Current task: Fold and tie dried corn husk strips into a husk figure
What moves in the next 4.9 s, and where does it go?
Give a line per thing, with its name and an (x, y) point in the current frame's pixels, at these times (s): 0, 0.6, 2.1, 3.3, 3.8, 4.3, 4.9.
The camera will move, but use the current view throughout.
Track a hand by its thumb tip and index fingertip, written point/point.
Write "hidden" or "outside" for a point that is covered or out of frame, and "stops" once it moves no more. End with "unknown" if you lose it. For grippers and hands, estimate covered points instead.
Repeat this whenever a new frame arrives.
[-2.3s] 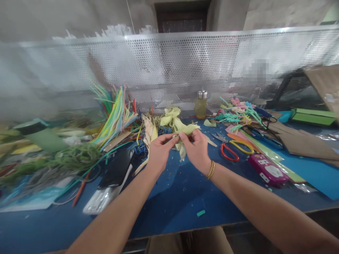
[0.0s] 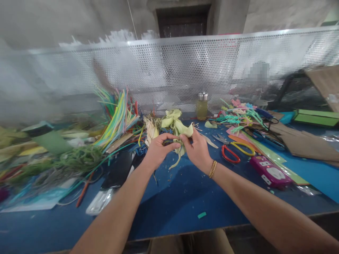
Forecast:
pale green corn husk figure: (181, 140) (179, 143) (175, 148) (177, 145) (176, 144) (177, 145) (174, 148)
left hand: (181, 146)/(178, 140) (179, 147)/(175, 142) (177, 152)/(175, 136) (176, 144)/(172, 140) (173, 141)/(167, 142) (175, 144)/(169, 143) (172, 140)/(167, 138)
right hand: (182, 136)/(183, 133) (181, 136)/(182, 140) (178, 148)/(177, 150) (185, 144)/(178, 142) (182, 141)/(178, 141) (182, 141)/(184, 144) (174, 149)/(169, 141)

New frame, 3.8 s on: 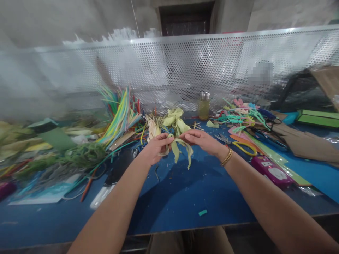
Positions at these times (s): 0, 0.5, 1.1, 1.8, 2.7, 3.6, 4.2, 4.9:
left hand: (176, 140)/(169, 140) (177, 142)/(172, 141) (174, 139)/(169, 137) (180, 142)/(173, 140) stops
right hand: (184, 140)/(180, 140) (184, 140)/(186, 143) (176, 147)/(171, 139) (189, 129)/(186, 133) (181, 138)/(179, 138) (179, 142)/(182, 145) (179, 140)/(178, 142) (179, 140)/(177, 142)

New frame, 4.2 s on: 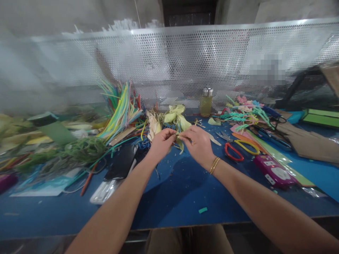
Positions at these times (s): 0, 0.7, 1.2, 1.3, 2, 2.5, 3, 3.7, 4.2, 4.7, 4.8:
pale green corn husk figure: (179, 138) (177, 137) (179, 137) (179, 137) (180, 135) (179, 134) (180, 134) (180, 134) (182, 138) (183, 140) (184, 143)
right hand: (180, 137)/(179, 139) (180, 137)/(178, 139) (182, 137)/(183, 140) (182, 137)/(183, 140) (183, 136)/(185, 140) (182, 136)/(180, 137) (183, 136)/(182, 137) (182, 137)/(183, 137) (181, 136)/(184, 139) (185, 137)/(185, 140) (186, 132)/(188, 139)

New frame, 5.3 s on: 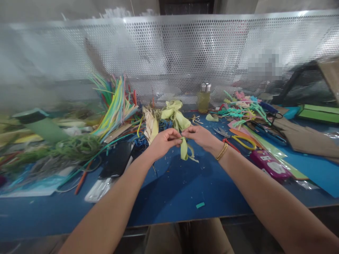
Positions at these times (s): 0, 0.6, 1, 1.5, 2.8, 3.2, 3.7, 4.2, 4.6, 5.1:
pale green corn husk figure: (184, 145) (184, 145) (189, 148) (185, 143) (180, 141) (180, 138) (175, 137) (176, 141) (180, 148) (186, 154)
left hand: (182, 142)/(180, 140) (184, 144)/(181, 144) (187, 146)/(185, 147) (186, 139)/(179, 142) (178, 135)/(183, 136) (178, 133)/(185, 136) (175, 129)/(180, 133) (180, 135)/(179, 138) (186, 142)/(188, 145) (191, 146)/(193, 151)
right hand: (181, 135)/(183, 138) (183, 135)/(187, 140) (192, 126)/(195, 133) unknown

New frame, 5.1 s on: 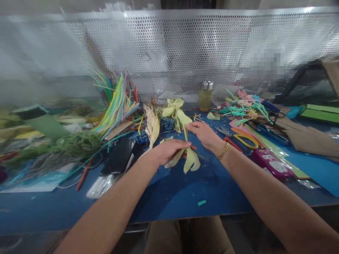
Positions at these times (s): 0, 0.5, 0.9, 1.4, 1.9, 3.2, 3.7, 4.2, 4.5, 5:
pale green corn husk figure: (188, 152) (174, 129) (174, 128) (173, 129) (177, 131) (176, 132) (177, 134) (177, 132) (177, 136) (181, 139)
left hand: (193, 143)/(194, 149) (176, 129)/(178, 125) (178, 129)/(175, 121) (177, 128)/(170, 120) (182, 131)/(178, 126) (175, 126)/(177, 128) (179, 130)/(177, 131) (179, 130)/(178, 131) (185, 140)/(183, 138) (191, 145)/(187, 145)
right hand: (185, 125)/(186, 132) (175, 139)/(184, 141) (176, 145)/(182, 151) (176, 148)/(189, 152) (188, 130)/(183, 123) (199, 117)/(195, 111) (186, 129)/(185, 131) (189, 128)/(188, 129) (183, 131)/(181, 127) (183, 135)/(184, 137)

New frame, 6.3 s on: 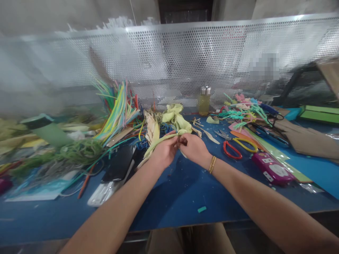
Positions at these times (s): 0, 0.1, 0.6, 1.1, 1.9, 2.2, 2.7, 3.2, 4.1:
pale green corn husk figure: (176, 134) (177, 133) (177, 134) (175, 136) (177, 138) (180, 140) (181, 141) (175, 138) (177, 138)
left hand: (180, 138)/(176, 134) (182, 139)/(180, 136) (180, 138)/(178, 137) (178, 137)/(176, 137) (187, 139)/(185, 140) (190, 141)/(186, 140) (185, 136)/(187, 144) (175, 129)/(180, 137) (175, 130)/(178, 136)
right hand: (181, 144)/(181, 144) (184, 143)/(182, 143) (181, 145)/(182, 148) (181, 151)/(183, 153) (183, 131)/(193, 140) (186, 125)/(187, 134) (186, 124)/(187, 134) (183, 137)/(187, 137) (183, 140)/(185, 139)

